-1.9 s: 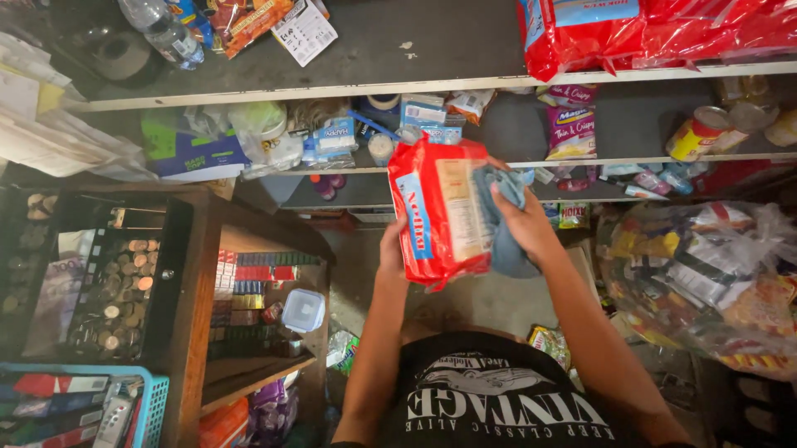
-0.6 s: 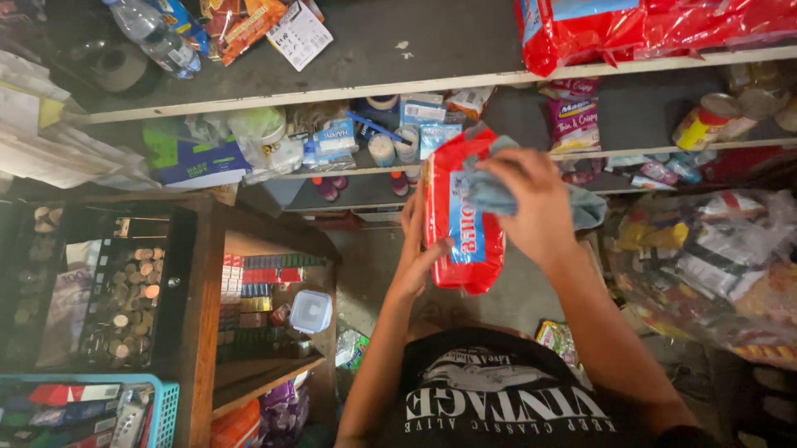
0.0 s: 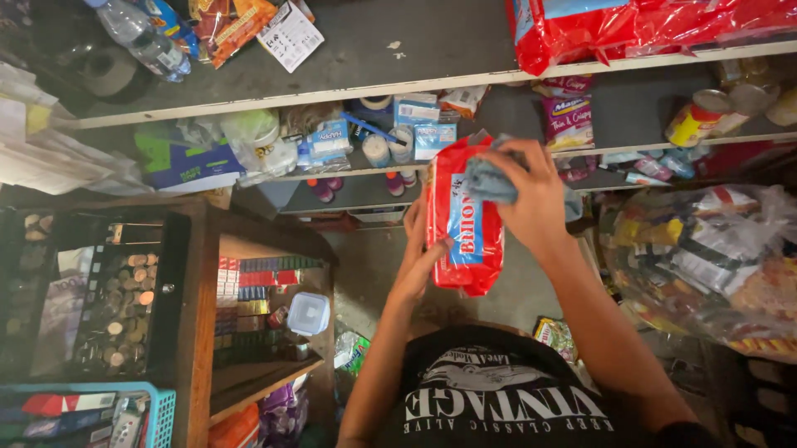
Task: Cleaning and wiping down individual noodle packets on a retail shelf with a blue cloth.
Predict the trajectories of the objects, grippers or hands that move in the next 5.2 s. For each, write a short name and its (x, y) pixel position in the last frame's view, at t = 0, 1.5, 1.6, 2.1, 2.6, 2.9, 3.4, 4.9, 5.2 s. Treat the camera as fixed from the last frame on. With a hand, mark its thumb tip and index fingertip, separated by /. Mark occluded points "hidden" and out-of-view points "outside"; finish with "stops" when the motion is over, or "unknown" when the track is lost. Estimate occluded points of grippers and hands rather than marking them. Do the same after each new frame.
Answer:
red Bihon noodle packet: (464, 217) (440, 190) (439, 192) (443, 195) (463, 218) (464, 220) (446, 199) (465, 231) (447, 211)
blue cloth: (504, 183) (464, 254) (480, 244) (462, 261) (487, 220) (496, 193) (489, 237) (521, 182) (495, 239)
left hand: (449, 242)/(424, 194) (426, 218)/(400, 180) (427, 220)/(401, 181) (429, 219)/(402, 179) (449, 241)/(427, 194) (450, 241)/(428, 193) (436, 225)/(406, 181) (415, 222)/(454, 210) (402, 219)/(430, 205)
right hand: (489, 194)/(482, 153) (462, 280)/(436, 249) (465, 263)/(445, 228) (473, 283)/(440, 254) (464, 241)/(444, 202) (481, 206)/(480, 167) (478, 259)/(475, 217) (502, 214)/(493, 148) (455, 296)/(417, 235)

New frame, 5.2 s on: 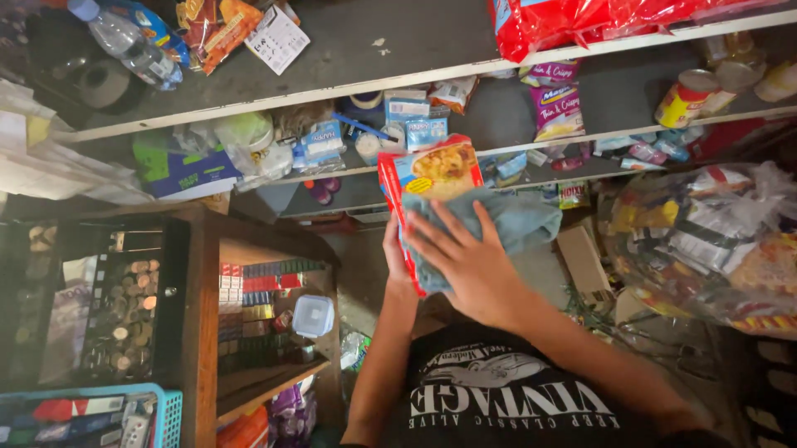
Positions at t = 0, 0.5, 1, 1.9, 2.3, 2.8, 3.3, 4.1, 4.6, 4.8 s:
red Bihon noodle packet: (438, 205) (408, 198) (427, 176) (379, 45) (340, 34) (334, 13) (322, 12) (340, 20) stops
red Bihon noodle packet: (553, 25) (553, 25) (553, 25) (553, 25) (553, 25) (553, 25) (553, 25) (553, 25) outside outside
blue cloth: (483, 230) (492, 253) (499, 265) (422, 161) (397, 137) (394, 145) (394, 152) (617, 131) (587, 137) (570, 162)
left hand: (394, 216)/(422, 200) (364, 205)/(397, 185) (387, 187)/(416, 173) (358, 106)/(324, 75) (318, 90)/(300, 54) (307, 72)/(294, 33) (319, 102)/(301, 49) (569, 81)/(557, 70) (538, 58)/(536, 57) (520, 84)/(516, 82)
right hand: (446, 289)/(405, 230) (505, 278)/(463, 271) (484, 253)/(487, 184) (414, 97)/(433, 75) (372, 90)/(393, 38) (357, 119)/(364, 51) (356, 128)/(356, 62) (595, 118)/(627, 65) (576, 109)/(604, 62) (575, 124)/(598, 88)

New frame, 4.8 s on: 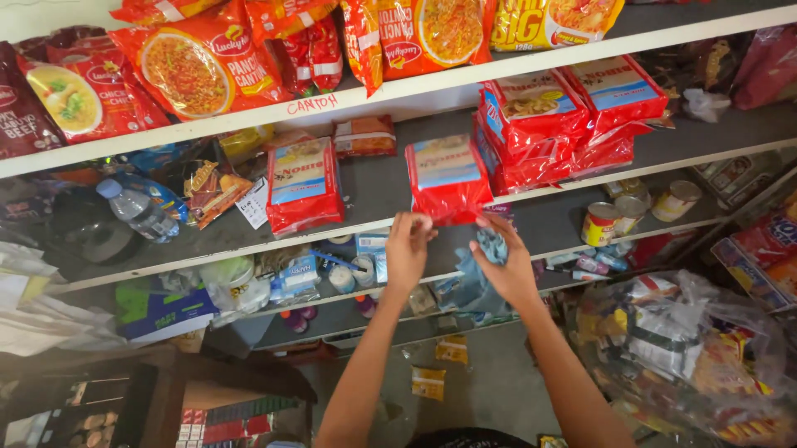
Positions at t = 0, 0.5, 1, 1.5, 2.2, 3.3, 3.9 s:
red Bihon noodle packet: (447, 177) (449, 201) (447, 200) (450, 220) (429, 263) (409, 326) (414, 337)
blue cloth: (477, 274) (476, 289) (470, 291) (474, 307) (450, 351) (397, 317) (405, 300)
left hand: (428, 223)/(426, 222) (430, 265)/(425, 262) (423, 252)/(419, 254) (433, 285)/(432, 268) (375, 288)/(409, 278) (358, 325)/(377, 301) (360, 330)/(390, 308)
right hand: (473, 246)/(482, 221) (494, 251)/(501, 239) (477, 254)/(477, 249) (488, 251)/(465, 258) (471, 288)/(443, 289) (370, 358)/(356, 319) (395, 322)/(369, 302)

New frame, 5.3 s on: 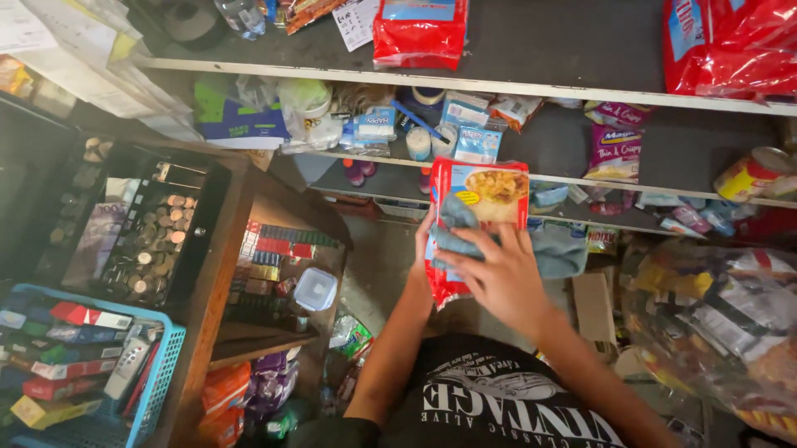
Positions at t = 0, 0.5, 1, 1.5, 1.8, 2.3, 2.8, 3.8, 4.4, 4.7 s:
red Bihon noodle packet: (477, 229) (476, 229) (472, 228) (472, 227) (476, 225) (473, 222) (466, 213) (483, 206) (492, 217) (482, 197)
blue cloth: (498, 243) (498, 225) (516, 188) (504, 218) (501, 213) (510, 190) (520, 226) (512, 187) (533, 165) (500, 237)
left hand: (431, 203)/(466, 198) (431, 209)/(464, 203) (429, 201)/(472, 194) (426, 201)/(470, 197) (430, 202)/(467, 195) (429, 196)/(470, 191) (421, 191)/(449, 188) (476, 223)/(451, 156) (483, 224)/(467, 160) (470, 210)/(449, 157)
right hand: (461, 267)/(437, 249) (459, 242)/(446, 215) (488, 203)/(485, 173) (482, 240)/(470, 213) (476, 244)/(460, 218) (482, 198)/(469, 173) (515, 196)/(520, 175) (497, 211)/(494, 180) (516, 183)/(509, 154) (504, 262)/(486, 229)

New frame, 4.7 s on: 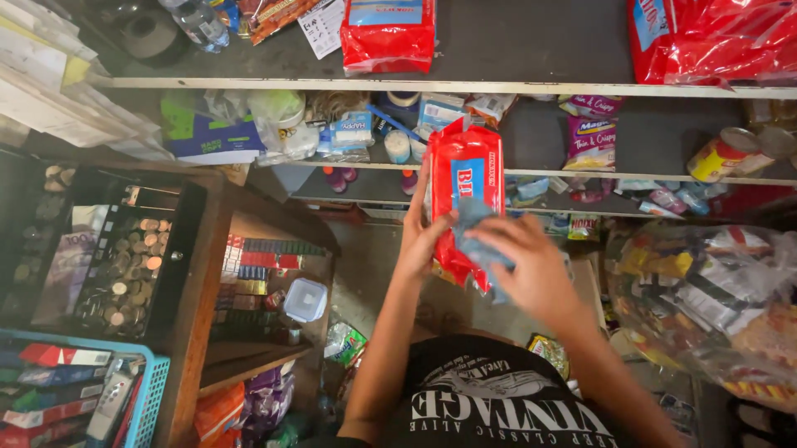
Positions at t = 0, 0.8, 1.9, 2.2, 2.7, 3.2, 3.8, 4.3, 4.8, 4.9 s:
red Bihon noodle packet: (466, 202) (478, 210) (464, 205) (474, 209) (480, 210) (471, 209) (475, 233) (466, 214) (462, 203) (466, 203)
blue cloth: (486, 243) (505, 188) (508, 224) (518, 243) (524, 253) (514, 288) (509, 147) (498, 232) (498, 251) (499, 244)
left hand: (454, 215)/(429, 163) (463, 213)/(440, 164) (448, 204)/(427, 167) (473, 219)/(440, 171) (439, 195)/(437, 163) (415, 203)/(465, 192) (418, 204)/(455, 188) (417, 203)/(448, 195) (411, 190)/(453, 179) (413, 192)/(452, 184)
right hand: (492, 267)/(471, 236) (512, 204)/(489, 174) (501, 222)/(502, 201) (527, 190)/(507, 196) (498, 211)/(506, 182) (501, 220)/(487, 207) (479, 181)/(491, 112) (460, 247)/(438, 233) (443, 276)/(422, 244) (437, 261)/(420, 230)

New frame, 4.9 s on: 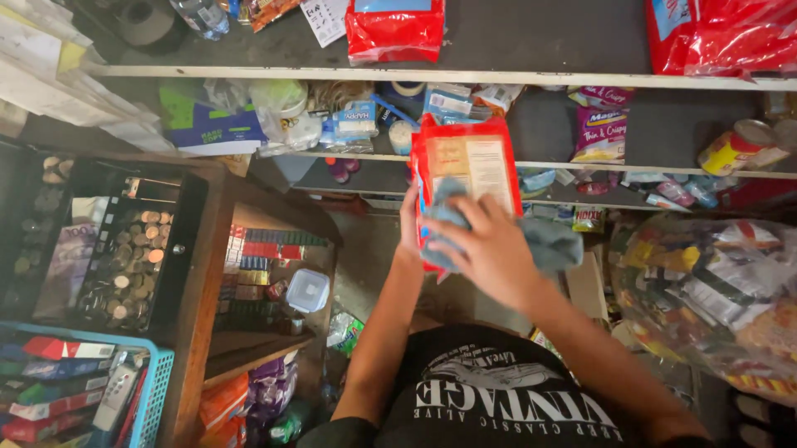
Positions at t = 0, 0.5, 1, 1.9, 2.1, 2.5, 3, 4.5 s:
red Bihon noodle packet: (466, 193) (468, 205) (453, 176) (448, 198) (476, 210) (493, 234) (458, 226) (463, 234)
blue cloth: (498, 233) (515, 164) (486, 237) (511, 210) (528, 222) (523, 227) (517, 232) (511, 211)
left hand: (413, 181)/(452, 173) (424, 180)/(452, 178) (436, 175)/(410, 144) (422, 185)/(432, 172) (449, 192)/(445, 168) (450, 215)/(439, 172) (395, 207)/(450, 204) (417, 214)/(443, 206)
right hand: (436, 250)/(419, 219) (497, 176)/(517, 140) (464, 266)/(451, 245) (509, 213)/(509, 195) (552, 178)/(521, 176) (547, 220)/(510, 209) (501, 211)/(499, 185) (489, 238)/(486, 199)

